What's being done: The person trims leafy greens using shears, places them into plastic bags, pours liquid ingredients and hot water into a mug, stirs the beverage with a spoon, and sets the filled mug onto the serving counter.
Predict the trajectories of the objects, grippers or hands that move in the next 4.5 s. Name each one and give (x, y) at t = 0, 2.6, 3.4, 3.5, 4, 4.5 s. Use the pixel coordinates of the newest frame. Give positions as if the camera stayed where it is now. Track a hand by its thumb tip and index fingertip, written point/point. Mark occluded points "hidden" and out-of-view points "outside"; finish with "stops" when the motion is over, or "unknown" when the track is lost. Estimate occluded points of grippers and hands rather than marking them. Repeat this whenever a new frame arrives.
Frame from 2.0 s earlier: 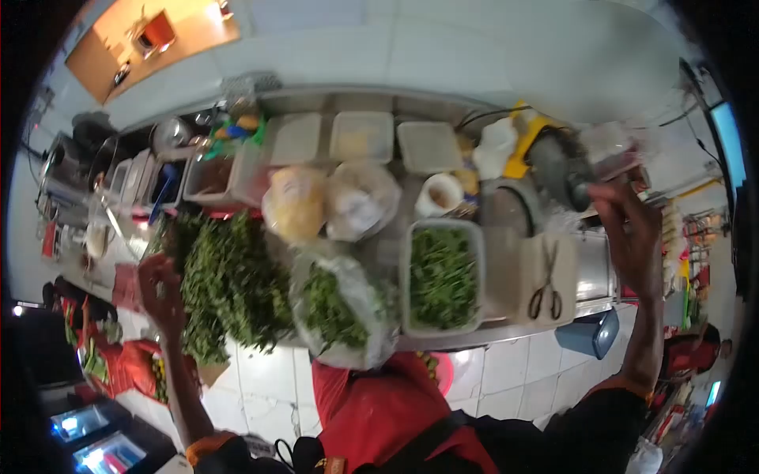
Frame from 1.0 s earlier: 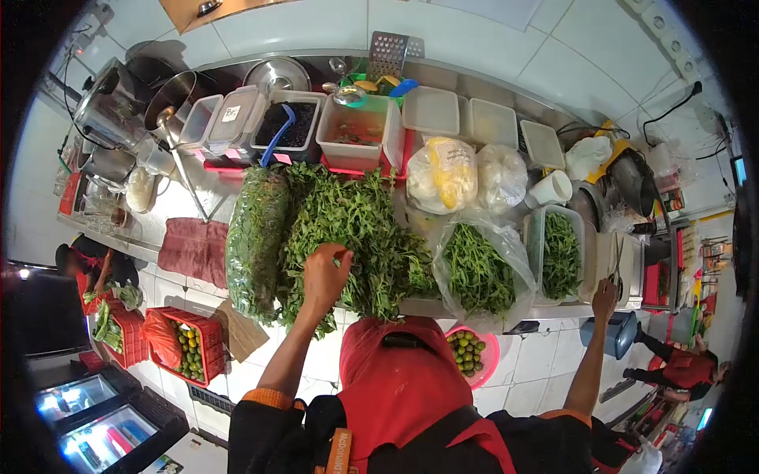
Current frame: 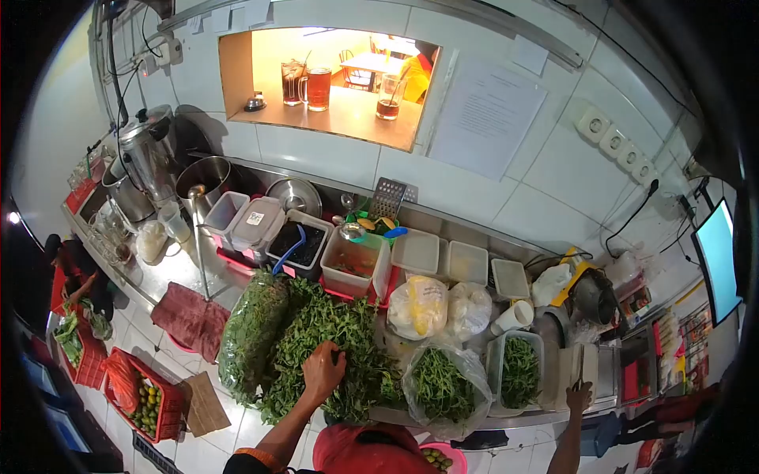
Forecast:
left hand: (342, 354)/(334, 349) (459, 264)/(453, 263) (479, 267)/(472, 267) (478, 269)/(471, 270) (467, 282)/(462, 284) (461, 291)/(456, 292)
right hand: (569, 391)/(585, 386) (723, 260)/(725, 264) (718, 260)/(721, 259) (716, 257)/(721, 255) (725, 248)/(730, 245) (714, 238)/(719, 236)

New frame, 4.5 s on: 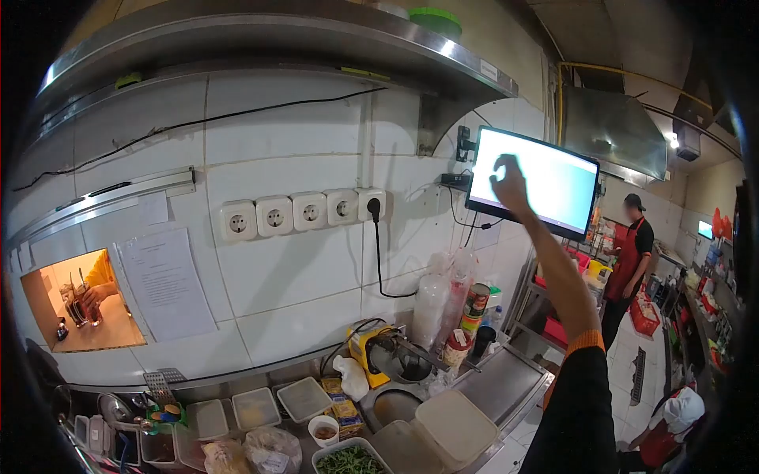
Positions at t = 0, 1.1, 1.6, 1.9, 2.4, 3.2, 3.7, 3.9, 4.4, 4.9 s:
left hand: (183, 455)/(190, 456) outside outside outside outside outside outside outside outside outside
right hand: (490, 178)/(495, 168) outside outside outside outside outside outside outside outside outside

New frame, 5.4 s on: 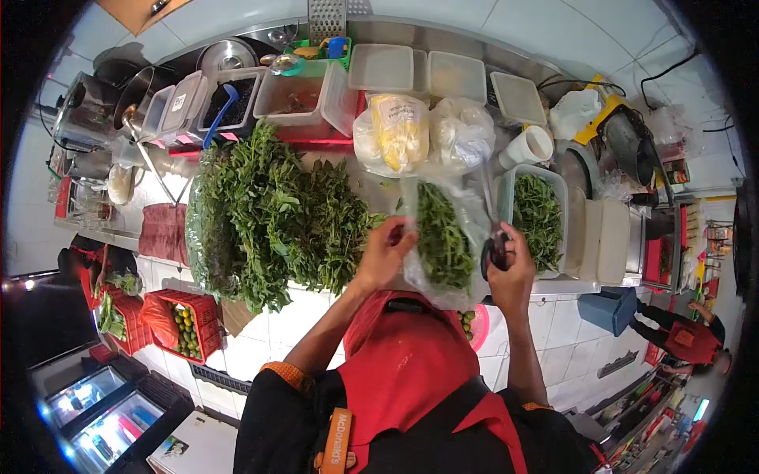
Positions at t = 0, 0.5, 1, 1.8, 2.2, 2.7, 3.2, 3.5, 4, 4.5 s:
black-handled kitchen shears: (495, 228) (570, 245) (564, 244) (558, 246) (556, 248) (550, 242) stops
clear plastic bag of cut greens: (444, 237) (461, 237) stops
smaller bunch of leafy greens: (332, 225) (332, 225) (332, 225) (332, 225) (332, 225) (332, 225) (338, 212) (322, 206) (337, 210) (319, 203)
left hand: (416, 235)/(414, 225) (388, 201)/(392, 184) (397, 270)/(405, 248) (453, 237)/(459, 211) (363, 223)/(353, 218) (345, 254)/(324, 237) (330, 254)/(322, 245) (315, 246)/(308, 233) (348, 248)/(326, 240) (322, 243)/(299, 219)
right hand: (489, 258)/(507, 226) (546, 262)/(569, 243) (544, 263)/(566, 243) (536, 266)/(557, 245) (536, 267)/(557, 245) (532, 261)/(551, 240) (532, 264)/(552, 242) (530, 266)/(551, 243) stops

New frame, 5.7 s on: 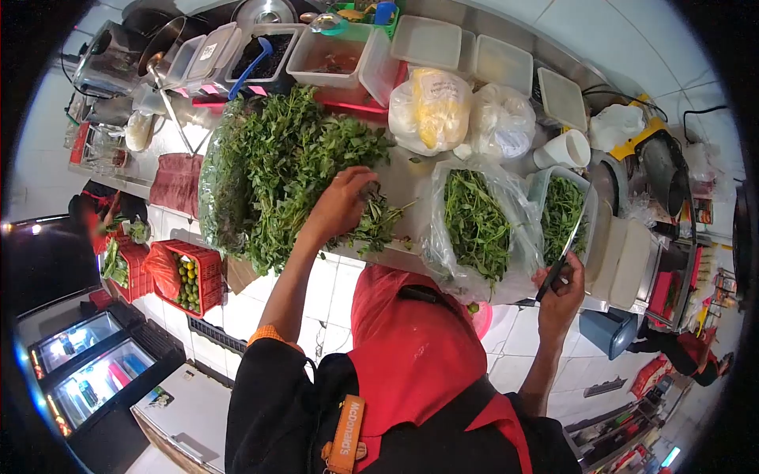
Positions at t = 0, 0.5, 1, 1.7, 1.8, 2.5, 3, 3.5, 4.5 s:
smaller bunch of leafy greens: (339, 166) (363, 188) stops
left hand: (361, 209)/(380, 180) (383, 241)/(393, 222) (443, 233)/(457, 211) (482, 235)/(502, 222) (483, 229)/(502, 219) (403, 232)/(414, 213) (375, 250)/(393, 239) (384, 258)/(388, 248) (399, 188)/(409, 162)

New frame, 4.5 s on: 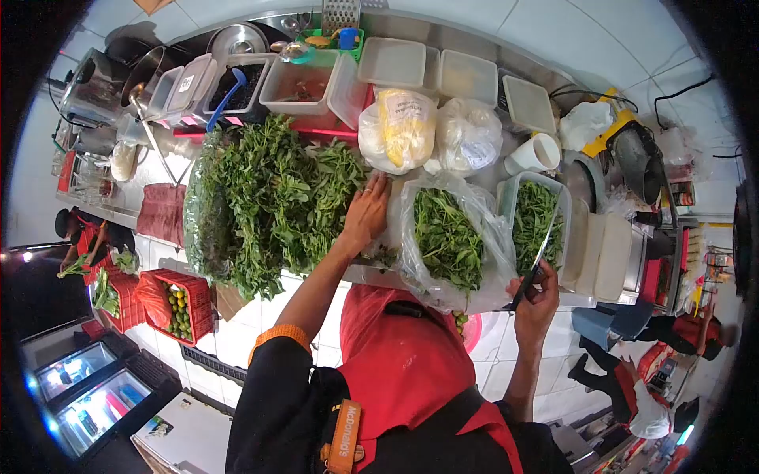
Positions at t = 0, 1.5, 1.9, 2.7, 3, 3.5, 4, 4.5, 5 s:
left hand: (374, 208)/(381, 182) (369, 268)/(377, 255) (392, 274)/(400, 255) (447, 251)/(460, 227) (462, 249)/(472, 219) (362, 281)/(367, 259) (368, 260)/(367, 249) (372, 266)/(375, 263) (385, 226)/(376, 216)

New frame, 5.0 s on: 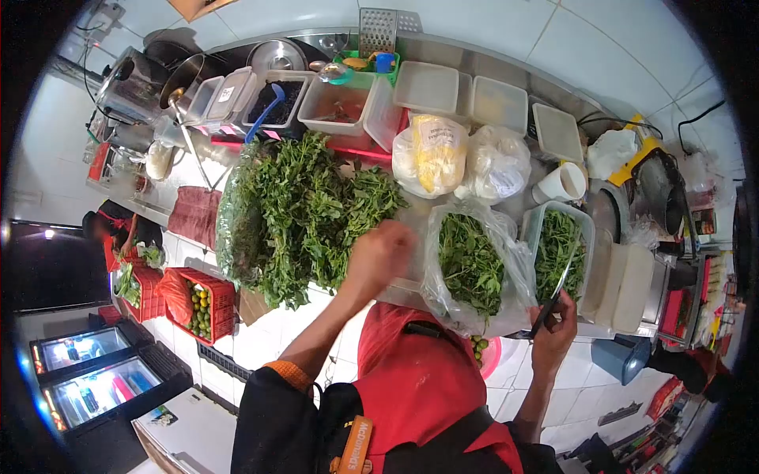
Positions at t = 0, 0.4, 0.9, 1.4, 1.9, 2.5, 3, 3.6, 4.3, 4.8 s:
black-handled kitchen shears: (556, 294) (569, 289) (560, 286) (587, 282) (596, 282) (628, 299) (621, 300) stops
smaller bunch of leafy greens: (359, 216) (359, 216) (359, 216) (367, 215) (356, 216) (368, 213) (369, 197) (353, 208) (349, 202) (351, 196)
left hand: (412, 249)/(404, 239) (327, 234)/(318, 232) (317, 226)/(310, 223) (359, 247)/(346, 218) (335, 244)/(339, 234) (368, 250)/(364, 236) (360, 233)/(353, 210) (344, 196)/(384, 206) (353, 196)/(378, 200) (364, 199)/(377, 207)
right hand: (535, 310)/(557, 290) (542, 303)/(569, 282) (535, 302)/(564, 279) (570, 300)/(593, 283) (589, 302)/(602, 291) (628, 302)/(633, 296) (378, 262)/(398, 226) (383, 257)/(394, 233) (379, 247)/(391, 225) (386, 237)/(394, 236)

